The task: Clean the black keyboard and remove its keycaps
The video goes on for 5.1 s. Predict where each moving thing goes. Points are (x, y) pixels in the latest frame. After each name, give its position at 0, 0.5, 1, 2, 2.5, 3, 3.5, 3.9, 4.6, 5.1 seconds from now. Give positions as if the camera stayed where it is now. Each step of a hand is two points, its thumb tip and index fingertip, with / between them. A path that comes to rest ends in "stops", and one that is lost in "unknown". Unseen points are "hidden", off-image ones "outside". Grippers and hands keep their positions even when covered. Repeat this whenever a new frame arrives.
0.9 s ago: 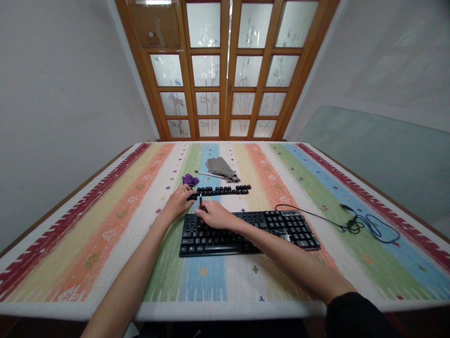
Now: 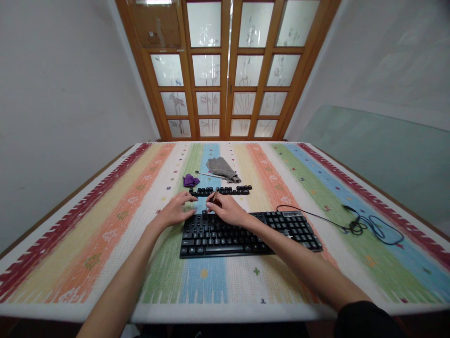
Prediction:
keycap puller: (212, 198) (214, 198) (217, 198) (219, 200) (219, 201) (219, 203) (219, 205) (217, 207) (221, 209) (215, 213)
black keycap: (205, 212) (206, 212) (196, 207) (195, 204) (200, 198) stops
left hand: (195, 210)/(197, 202) (206, 216)/(206, 211) (197, 210)/(197, 209) (196, 208)/(197, 208) (201, 200)/(201, 200) (199, 200)/(199, 199) (198, 201)/(203, 198) (198, 200)/(202, 200) (199, 212)/(201, 209) (198, 222)/(203, 221)
right hand: (206, 205)/(206, 206) (207, 206)/(207, 207) (211, 204)/(212, 206) (212, 208)/(212, 210) (212, 210)/(212, 211) (212, 211)/(212, 212) (212, 215)/(212, 216) (211, 218)/(211, 217) (214, 218)/(214, 219) (208, 220)/(208, 220)

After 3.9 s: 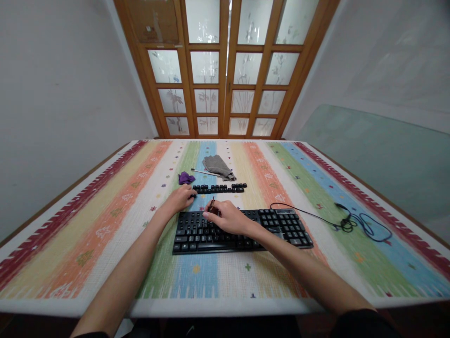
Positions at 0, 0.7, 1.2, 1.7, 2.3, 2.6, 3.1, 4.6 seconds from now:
keycap puller: (210, 205) (214, 207) (208, 211) (197, 200) (207, 199) (212, 201) (217, 200) (222, 196)
black keycap: hidden hidden hidden hidden hidden (204, 217) (209, 215) (198, 194)
left hand: (192, 198)/(197, 197) (193, 209)/(194, 207) (192, 219)/(197, 218) (190, 221)/(197, 219) (203, 229)/(205, 216) (208, 228)/(208, 208) (211, 227)/(211, 208) (196, 196)/(198, 195)
right hand: (204, 215)/(204, 215) (207, 216)/(207, 216) (201, 218)/(201, 218) (191, 210)/(195, 214) (201, 210)/(202, 212) (206, 212)/(204, 214) (212, 209)/(210, 212) (216, 202)/(217, 205)

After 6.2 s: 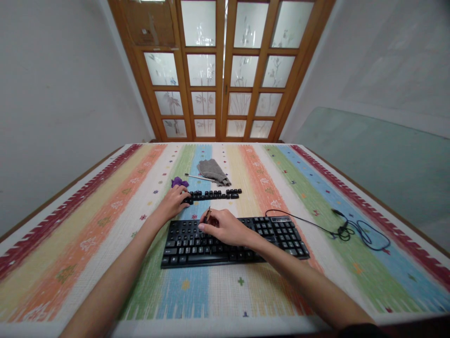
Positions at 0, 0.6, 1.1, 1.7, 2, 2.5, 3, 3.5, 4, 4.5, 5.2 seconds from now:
keycap puller: (207, 216) (208, 220) (205, 220) (196, 212) (195, 211) (202, 208) (208, 211) (212, 209) (215, 216) (201, 222) (208, 207)
black keycap: hidden hidden hidden hidden hidden (196, 233) (201, 232) (201, 231) (195, 222) (195, 210) (195, 205)
left hand: (188, 204)/(190, 199) (184, 213)/(185, 210) (184, 235)/(187, 231) (185, 235)/(187, 232) (185, 235)/(186, 232) (193, 238)/(193, 231) (203, 240)/(205, 222) (200, 233)/(198, 227) (192, 220)/(192, 218) (194, 210)/(195, 207) (195, 205)/(196, 205)
right hand: (199, 227)/(200, 226) (200, 231)/(201, 229) (197, 231)/(199, 229) (190, 222)/(193, 224) (190, 221)/(194, 224) (195, 219)/(197, 223) (201, 222)/(201, 223) (204, 218)/(204, 222) (206, 227)/(207, 228) (196, 231)/(199, 230) (200, 215)/(205, 221)

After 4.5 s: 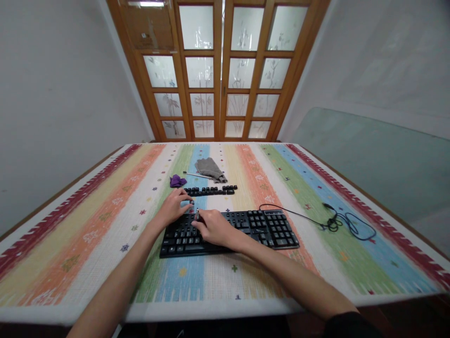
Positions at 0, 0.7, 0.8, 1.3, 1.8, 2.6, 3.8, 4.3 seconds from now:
keycap puller: (198, 215) (204, 201) (205, 201) (203, 202) (204, 202) (213, 202) (218, 205) (220, 204)
left hand: (191, 205)/(192, 202) (193, 201)/(194, 200) (193, 201)/(194, 200) (192, 200)/(194, 199) (192, 200)/(195, 198) (193, 200)/(195, 194) (205, 225)/(207, 213) (204, 220)/(204, 213)
right hand: (193, 223)/(196, 223) (197, 208)/(201, 214) (198, 208)/(202, 214) (195, 210)/(200, 216) (196, 210)/(199, 215) (207, 207)/(207, 209) (211, 213)/(207, 213) (212, 210)/(210, 209)

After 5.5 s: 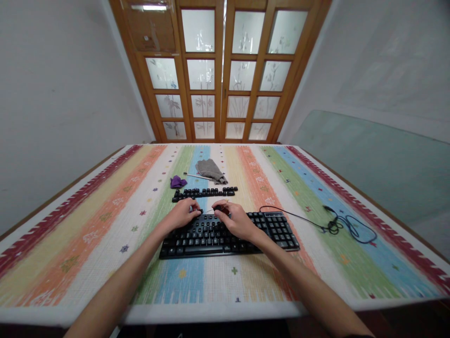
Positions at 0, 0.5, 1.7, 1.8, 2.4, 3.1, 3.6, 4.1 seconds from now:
black keycap: (199, 210) (201, 207) (199, 203) (199, 203) (197, 200) stops
left hand: (199, 212)/(199, 212) (201, 208)/(201, 208) (198, 206)/(199, 204) (198, 206)/(199, 203) (197, 202)/(198, 201) (197, 201)/(198, 200) (196, 201)/(197, 198) (197, 222)/(198, 222)
right hand: (215, 212)/(211, 210) (218, 211)/(214, 209) (218, 212)/(215, 210) (218, 212)/(215, 210) (218, 214)/(215, 211) (215, 217)/(212, 214) (214, 219)/(211, 217) (211, 224)/(211, 223)

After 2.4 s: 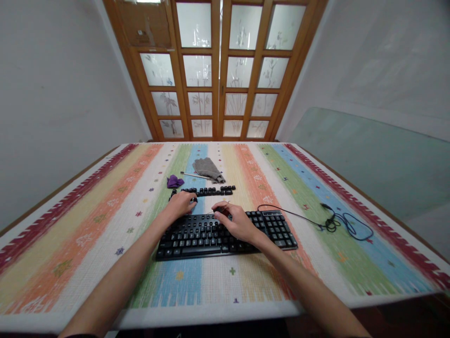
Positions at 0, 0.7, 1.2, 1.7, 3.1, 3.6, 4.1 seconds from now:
left hand: (194, 202)/(195, 200) (194, 201)/(196, 200) (194, 200)/(195, 198) (194, 223)/(195, 222) (208, 234)/(209, 221) (208, 229)/(208, 223) (205, 228)/(205, 225)
right hand: (215, 214)/(212, 211) (213, 217)/(209, 214) (211, 219)/(209, 217) (208, 224)/(209, 224) (208, 218)/(205, 219) (216, 213)/(214, 214) (217, 215)/(215, 217)

